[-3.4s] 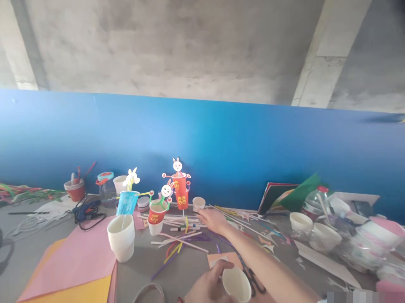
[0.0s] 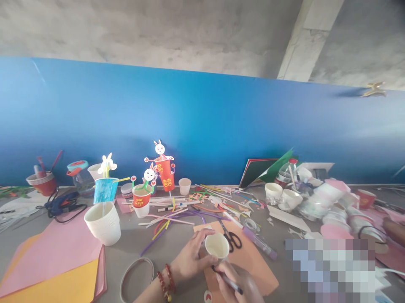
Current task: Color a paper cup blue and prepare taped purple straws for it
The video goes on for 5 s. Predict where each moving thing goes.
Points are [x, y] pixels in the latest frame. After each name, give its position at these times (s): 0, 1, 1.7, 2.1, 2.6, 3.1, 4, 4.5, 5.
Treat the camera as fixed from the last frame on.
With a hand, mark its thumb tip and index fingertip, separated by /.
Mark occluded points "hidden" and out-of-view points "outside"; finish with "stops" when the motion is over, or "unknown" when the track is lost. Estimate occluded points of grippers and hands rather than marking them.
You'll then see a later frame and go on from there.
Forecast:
pen with black grip: [228, 280] [236, 269] [243, 251] [244, 259] [251, 264] [231, 226] [216, 216] [238, 234] [246, 268]
right hand: [220, 273]/[217, 279] [228, 266]/[227, 276] [230, 246]/[228, 253] [232, 254]/[232, 263] [239, 257]/[241, 270] [217, 222]/[216, 224] [206, 224]/[205, 222] [226, 238]/[232, 247] [237, 260]/[236, 269]

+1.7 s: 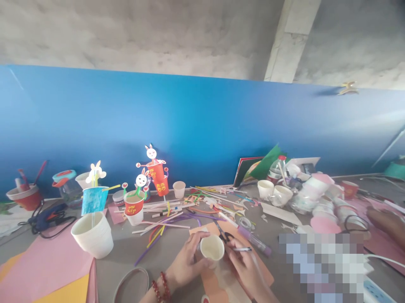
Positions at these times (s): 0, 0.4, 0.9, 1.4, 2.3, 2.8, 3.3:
pen with black grip: [239, 250] [240, 258] [247, 262] [226, 226] [212, 217] [233, 233] [242, 267]
right hand: [226, 246]/[224, 253] [227, 254]/[228, 263] [235, 256]/[237, 270] [213, 223]/[212, 225] [202, 226]/[201, 224] [221, 239]/[228, 247] [233, 260]/[233, 269]

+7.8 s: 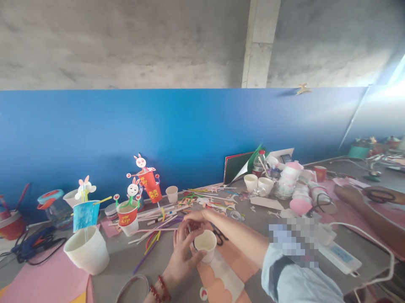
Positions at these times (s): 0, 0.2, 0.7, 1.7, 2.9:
left hand: [204, 251]/[203, 233] [203, 251]/[203, 233] [203, 251]/[204, 233] [212, 261]/[207, 232] [215, 262]/[208, 233]

